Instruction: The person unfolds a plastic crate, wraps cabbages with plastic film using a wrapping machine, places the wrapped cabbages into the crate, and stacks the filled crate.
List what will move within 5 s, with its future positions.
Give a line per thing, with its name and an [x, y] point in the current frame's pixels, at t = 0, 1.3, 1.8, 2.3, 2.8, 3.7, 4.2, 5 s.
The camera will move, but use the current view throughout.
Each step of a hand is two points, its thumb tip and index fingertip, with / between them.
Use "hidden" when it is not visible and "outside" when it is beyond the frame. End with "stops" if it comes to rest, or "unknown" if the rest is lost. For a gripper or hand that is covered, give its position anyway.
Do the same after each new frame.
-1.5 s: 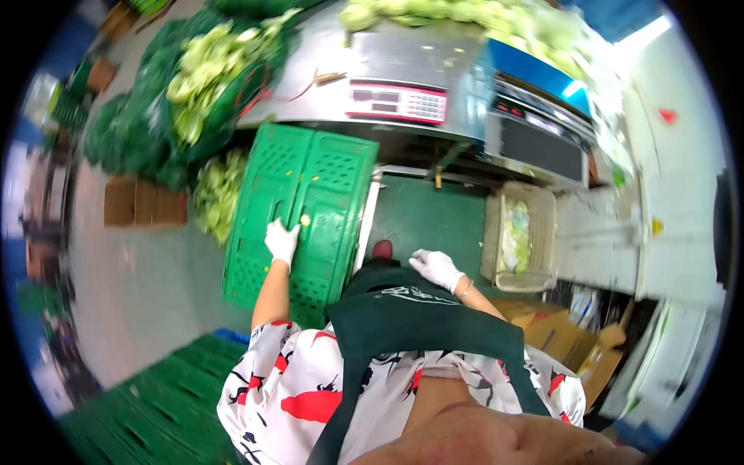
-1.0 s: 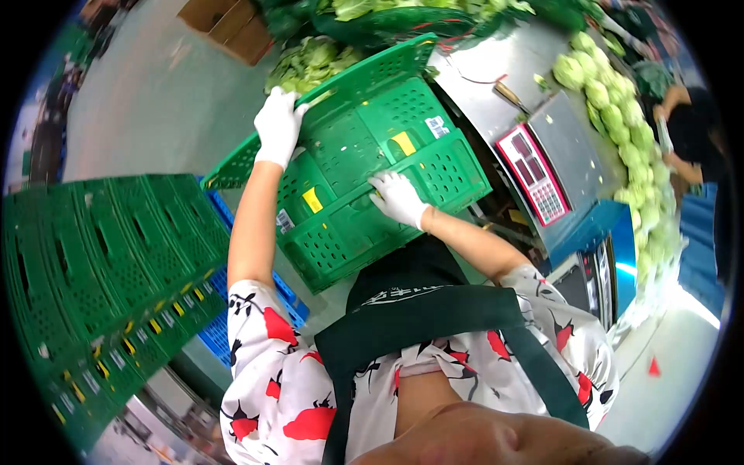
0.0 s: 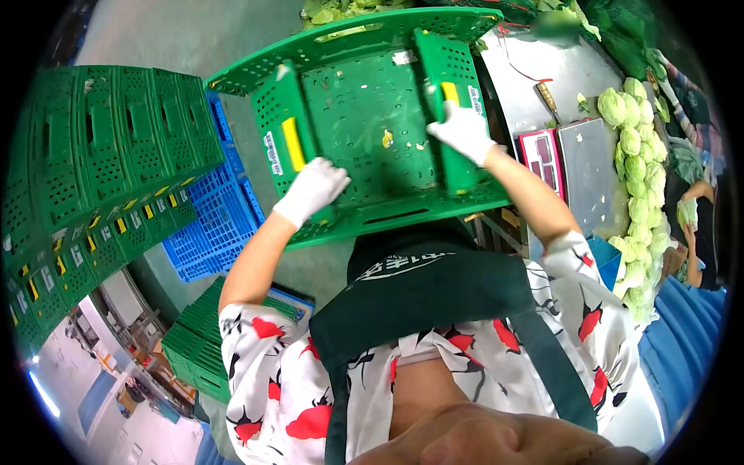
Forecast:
green folding plastic crate: [366, 128] [467, 137] stops
cabbage in foam net: hidden [639, 284] [631, 259] [636, 281] [602, 299] [604, 298] [561, 328] [532, 315]
clear plastic cling film: hidden hidden hidden hidden hidden [599, 302] [571, 317] [532, 314]
left hand: [344, 181]/[333, 182] [590, 258]/[596, 254] [633, 244]/[632, 228] [630, 279]/[642, 263] [609, 291]/[617, 271] [591, 297]/[618, 286] [573, 327]/[561, 316] [534, 291]/[531, 293]
right hand: [433, 124]/[450, 114] [601, 316]/[597, 311] [630, 265]/[624, 260] [634, 287]/[629, 275] [599, 316]/[599, 314] [594, 309]/[614, 306] [569, 335]/[558, 326] [537, 333]/[531, 335]

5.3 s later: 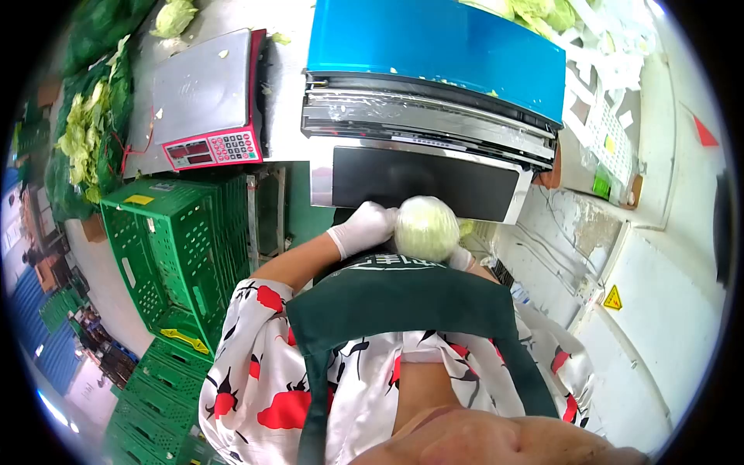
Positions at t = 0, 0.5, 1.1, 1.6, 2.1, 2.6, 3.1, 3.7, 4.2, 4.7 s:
cabbage in foam net: [425, 228] [381, 227] [199, 92] [183, 93] [105, 219] [187, 81] [193, 84] stops
left hand: [393, 226]/[394, 222] [356, 208]/[389, 188] [171, 79]/[153, 95] [208, 90]/[153, 87] [100, 219]/[88, 222] [202, 75]/[155, 78] [246, 78]/[204, 55] [379, 3]/outside outside outside
right hand: [413, 229]/[402, 213] [437, 184]/[434, 169] [435, 173]/[427, 166] [422, 173]/[411, 170] [436, 159]/[426, 155] [401, 162]/[395, 156] [400, 167]/[395, 155] [418, 161]/[415, 146] outside outside

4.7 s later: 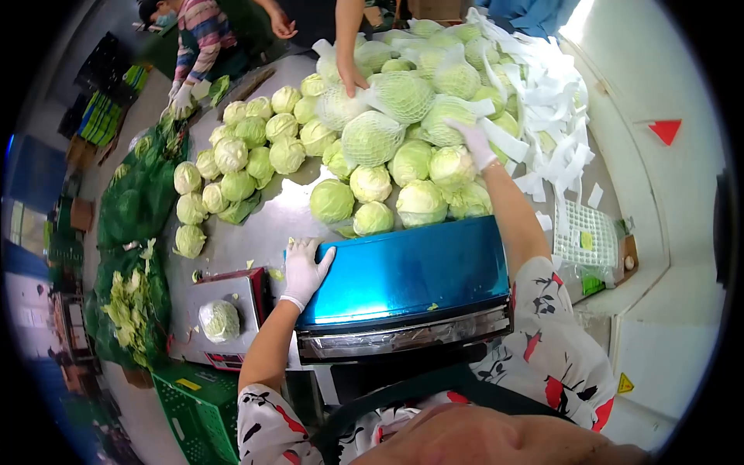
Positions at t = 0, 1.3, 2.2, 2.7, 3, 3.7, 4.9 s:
cabbage in foam net: [449, 120] [382, 301] [378, 335] [384, 288] [402, 398] [389, 404] [209, 415]
clear plastic cling film: hidden hidden [387, 397] [393, 312] [381, 379] [391, 406] hidden
left hand: [332, 251]/[322, 242] [392, 323]/[338, 281] [321, 414]/[330, 401] [386, 324]/[360, 256] [385, 410]/[384, 369] [340, 414]/[339, 397] [190, 422]/[191, 404]
right hand: [450, 120]/[449, 112] [403, 306]/[429, 266] [477, 402]/[477, 402] [402, 313]/[401, 253] [423, 410]/[421, 379] [453, 393]/[449, 405] [379, 332]/[374, 318]

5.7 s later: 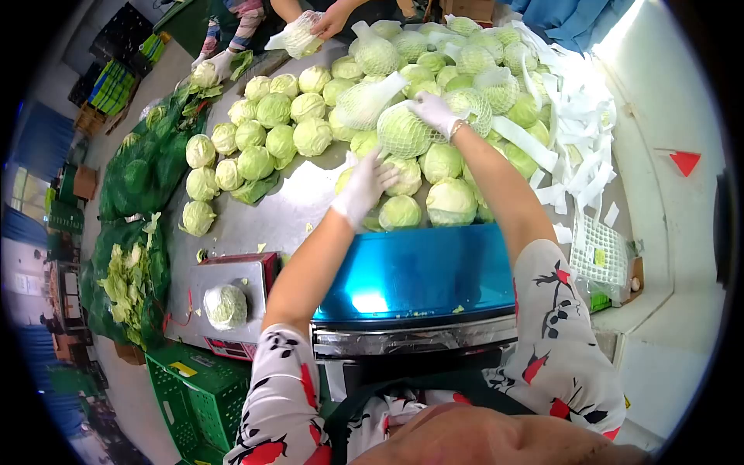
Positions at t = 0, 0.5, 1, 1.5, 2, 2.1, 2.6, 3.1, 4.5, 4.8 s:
cabbage in foam net: [405, 128] [419, 167] [422, 287] [419, 294] [419, 294] [419, 294] [421, 345] [414, 405] [356, 414] [196, 421]
clear plastic cling film: hidden hidden hidden [405, 347] [409, 386] [416, 323] [419, 352] [412, 407] hidden hidden
left hand: [374, 145]/[384, 159] [395, 169]/[393, 162] [386, 290]/[376, 262] [337, 347]/[303, 324] [311, 392]/[296, 345] [365, 347]/[314, 265] [407, 370]/[404, 326] [387, 398]/[402, 401] [314, 401]/[333, 399] [178, 424]/[179, 406]
right hand: [405, 101]/[414, 98] [425, 172]/[444, 141] [448, 317]/[469, 290] [482, 329]/[485, 320] [533, 391]/[528, 362] [484, 344]/[502, 271] [442, 358]/[439, 324] [431, 407]/[418, 402] [389, 361]/[391, 345] [389, 220]/[410, 198]

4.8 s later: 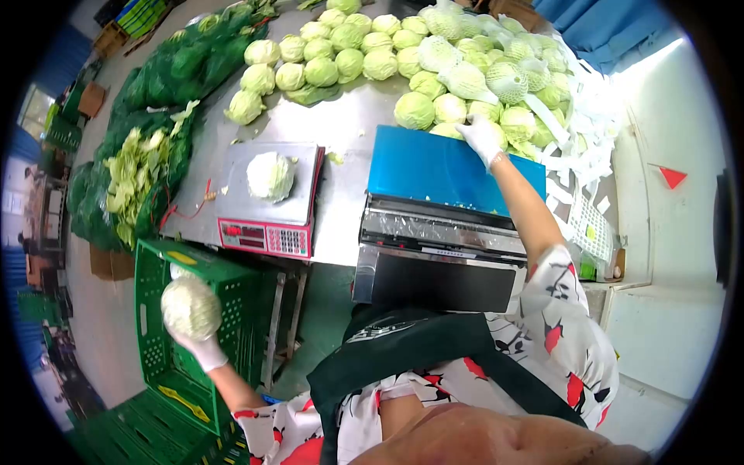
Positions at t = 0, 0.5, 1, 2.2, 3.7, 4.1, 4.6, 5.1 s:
cabbage in foam net: [191, 308] [203, 303] [210, 315] stops
small pale green cabbage: [446, 131] [451, 132] [451, 136] [479, 181] [483, 188] [483, 188] [465, 186] [459, 185]
white foam net sleeve: hidden hidden hidden [571, 198] [528, 260] [503, 253] [465, 186] [457, 181]
left hand: [167, 310]/[175, 288] [175, 284]/[173, 282] [266, 203]/[265, 193] [472, 181]/[471, 150] [473, 224]/[483, 218] [470, 266]/[482, 264] [445, 170]/[438, 173] [444, 161]/[465, 157]
right hand: [452, 125]/[466, 119] [438, 136]/[458, 114] [445, 144]/[450, 131] [581, 204]/[576, 201] [504, 214]/[500, 200] [531, 246]/[517, 243] [496, 173]/[492, 175] [503, 163]/[490, 153]

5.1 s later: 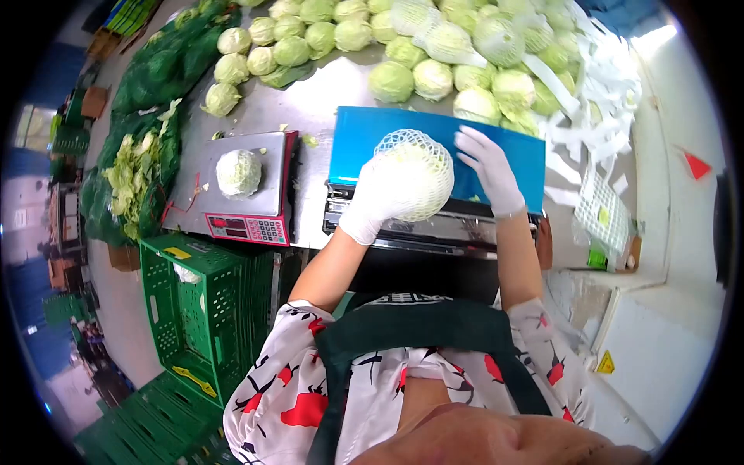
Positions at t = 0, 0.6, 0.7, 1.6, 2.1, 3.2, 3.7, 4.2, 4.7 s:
cabbage in foam net: [238, 173] [237, 174] [235, 175] [414, 149] [414, 149] [414, 202] [402, 275] [403, 269] [394, 300]
small pale green cabbage: [413, 178] [443, 157] [448, 158] [471, 162] [471, 162] [472, 224] [447, 288] [449, 283] [439, 312]
white foam net sleeve: [413, 172] [444, 152] [449, 154] [470, 167] [470, 167] [472, 222] [447, 288] [449, 283] [439, 312]
clear plastic cling film: hidden hidden hidden hidden [423, 222] [446, 210] [429, 264] [423, 277] [415, 307]
left hand: [392, 151]/[420, 144] [241, 170]/[218, 161] [235, 168]/[230, 158] [381, 170]/[353, 133] [348, 204]/[344, 187] [399, 207]/[396, 187] [396, 257]/[400, 274] [356, 268]/[361, 247] [377, 299]/[383, 303]
right hand: [476, 145]/[462, 133] [467, 145]/[453, 130] [465, 150]/[460, 140] [501, 174]/[515, 157] [497, 224]/[500, 218] [486, 228]/[477, 218] [467, 271]/[445, 276] [486, 292]/[479, 298] [436, 312]/[434, 314]

